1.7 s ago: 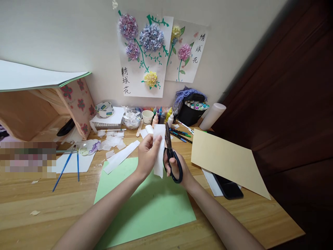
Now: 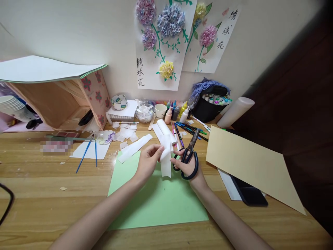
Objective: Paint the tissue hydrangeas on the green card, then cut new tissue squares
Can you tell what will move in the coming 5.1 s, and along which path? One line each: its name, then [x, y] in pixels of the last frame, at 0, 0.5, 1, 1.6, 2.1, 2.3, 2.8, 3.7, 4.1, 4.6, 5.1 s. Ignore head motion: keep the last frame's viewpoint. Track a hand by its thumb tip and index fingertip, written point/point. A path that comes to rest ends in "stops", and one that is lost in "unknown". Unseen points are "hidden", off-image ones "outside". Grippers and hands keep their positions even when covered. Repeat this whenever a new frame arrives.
black scissors: [188, 156] [186, 157] [183, 159] [193, 155] [193, 155] [194, 154] [194, 154] [182, 148] [190, 155] stops
white tissue strip: [166, 156] [165, 158] [164, 160] [170, 164] [170, 163] [171, 163] [172, 164] [129, 164] [127, 170] [136, 148] [137, 149]
left hand: [166, 146]/[166, 150] [165, 147]/[167, 149] [165, 147]/[167, 148] [174, 153]/[173, 157] [176, 157]/[172, 151] [176, 158]/[171, 151] [175, 158]/[174, 153] [133, 155]/[137, 152] [134, 158]/[140, 156] [131, 149]/[129, 145] [133, 153]/[131, 152]
right hand: [171, 158]/[180, 156] [167, 161]/[177, 159] [166, 162]/[174, 161] [175, 153]/[182, 155] [175, 153]/[181, 156] [175, 152]/[183, 155] [177, 151]/[185, 154] [171, 153]/[172, 153] [139, 153]/[142, 150] [148, 139]/[148, 136] [145, 141]/[146, 140]

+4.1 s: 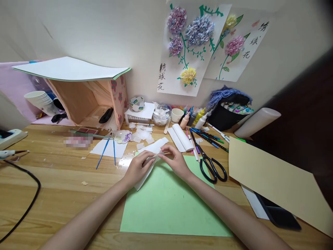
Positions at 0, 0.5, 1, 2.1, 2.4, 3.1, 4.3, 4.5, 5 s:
white tissue strip: [147, 171] [155, 150] [154, 150] [169, 163] [170, 167] [171, 164] [170, 166] stops
left hand: [155, 160]/[159, 158] [149, 150]/[147, 146] [151, 154]/[148, 153] [160, 167]/[159, 159] [163, 169]/[164, 161] [161, 168]/[164, 158] [167, 177]/[165, 159] [164, 173]/[164, 160] [161, 171]/[162, 167]
right hand: [160, 155]/[161, 153] [166, 142]/[166, 139] [162, 143]/[162, 142] [180, 165]/[181, 164] [176, 171]/[177, 157] [176, 166]/[176, 157] [177, 164]/[175, 162] [173, 174]/[172, 162] [175, 172]/[173, 168]

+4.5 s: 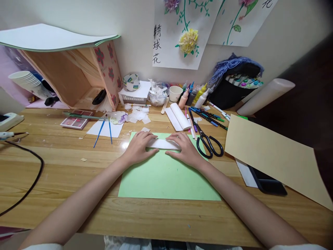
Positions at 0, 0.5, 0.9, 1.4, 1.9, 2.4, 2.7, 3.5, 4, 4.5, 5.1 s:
white tissue strip: [162, 144] [161, 144] [162, 143] [161, 144] [162, 144] [169, 144] [173, 144] [175, 145] [176, 145] [180, 141] [174, 144]
left hand: [158, 150]/[158, 138] [155, 147]/[156, 145] [151, 143]/[156, 142] [150, 146]/[156, 145] [153, 153]/[157, 148] [161, 143]/[154, 145] [174, 142]/[167, 138] [173, 147]/[166, 143] [169, 143]/[166, 145] [169, 141]/[170, 140] [176, 138]/[174, 142]
right hand: [167, 151]/[166, 140] [169, 149]/[168, 145] [173, 144]/[168, 143] [171, 148]/[166, 146] [173, 152]/[168, 149] [181, 150]/[177, 151] [181, 149]/[177, 149] [184, 147]/[181, 147] [182, 150]/[183, 151] [193, 139]/[190, 138] [196, 150]/[193, 143]

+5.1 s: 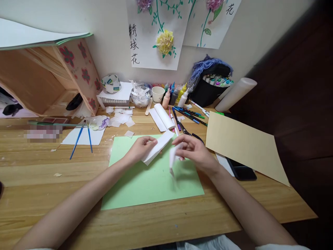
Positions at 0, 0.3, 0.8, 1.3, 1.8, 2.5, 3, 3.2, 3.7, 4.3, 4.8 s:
black scissors: [190, 136] [190, 136] [190, 136] [190, 136] [190, 136] [189, 135] [152, 139] [146, 137] [137, 133] [136, 135] [136, 136]
white tissue strip: [158, 147] [160, 149] [159, 150] [164, 145] [162, 138] [115, 116] [108, 115] [110, 115] [116, 118] stops
left hand: [160, 140]/[159, 144] [166, 148]/[162, 144] [161, 142]/[166, 144] [163, 143]/[156, 152] [159, 139]/[156, 146] [119, 115]/[111, 125] [110, 110]/[103, 121] [112, 111]/[105, 121] [119, 116]/[112, 125] [120, 116]/[115, 126] [119, 117]/[115, 126]
right hand: [176, 151]/[174, 144] [169, 154]/[165, 150] [170, 142]/[168, 142] [174, 136]/[173, 138] [177, 136]/[174, 137] [183, 137]/[187, 138] [154, 120]/[146, 145] [146, 124]/[139, 146] [136, 124]/[132, 143] [132, 132]/[135, 143] [130, 134]/[134, 144]

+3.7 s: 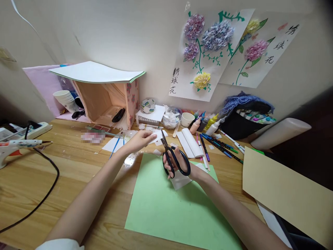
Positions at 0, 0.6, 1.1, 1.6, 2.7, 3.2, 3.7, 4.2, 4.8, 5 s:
black scissors: [172, 155] [169, 156] [169, 157] [170, 155] [172, 159] [171, 159] [170, 158] [171, 158] [175, 151] [181, 148]
white tissue strip: [155, 137] [155, 136] [156, 135] [154, 137] [160, 136] [160, 136] [157, 134] [157, 137] [161, 146] [166, 145]
left hand: [159, 135]/[149, 141] [158, 136]/[151, 142] [158, 137]/[151, 143] [157, 134]/[148, 141] [159, 135]/[149, 141] [160, 135]/[149, 141] [159, 134]/[149, 141] [161, 137]/[149, 142] [166, 141]/[155, 147] [169, 144]/[158, 150]
right hand: [174, 147]/[164, 162] [169, 153]/[166, 163] [167, 154]/[166, 164] [168, 150]/[166, 160] [171, 153]/[166, 167] [171, 154]/[166, 167] [168, 156]/[168, 165] [172, 157]/[169, 165] [169, 147]/[167, 156] [171, 145]/[173, 151]

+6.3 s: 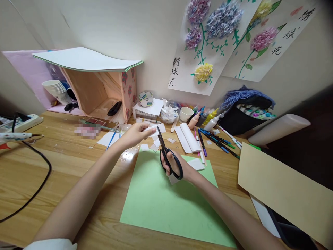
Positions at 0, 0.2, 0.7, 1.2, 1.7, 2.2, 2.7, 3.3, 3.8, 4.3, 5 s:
black scissors: [168, 153] [168, 153] [169, 151] [177, 143] [166, 155] [167, 154] [168, 154] [168, 152] [203, 137] [214, 139] [192, 155]
white tissue strip: [186, 169] [186, 169] [186, 169] [186, 169] [186, 169] [186, 169] [186, 169] [186, 169] [188, 169] [183, 162] [171, 131]
left hand: [158, 129]/[148, 136] [159, 131]/[148, 137] [157, 131]/[148, 136] [162, 134]/[154, 140] [159, 128]/[152, 134] [159, 127]/[152, 134] [160, 128]/[154, 138] [157, 129]/[152, 138] [182, 164]/[178, 159] [182, 157]/[177, 158] [167, 130]/[161, 126]
right hand: [168, 152]/[164, 161] [169, 152]/[164, 160] [171, 143]/[162, 155] [173, 137]/[168, 147] [169, 149]/[160, 162] [165, 151]/[163, 160] [168, 150]/[162, 160] [171, 143]/[161, 158] [216, 118]/[193, 138] [205, 133]/[206, 145] [192, 148]/[184, 163]

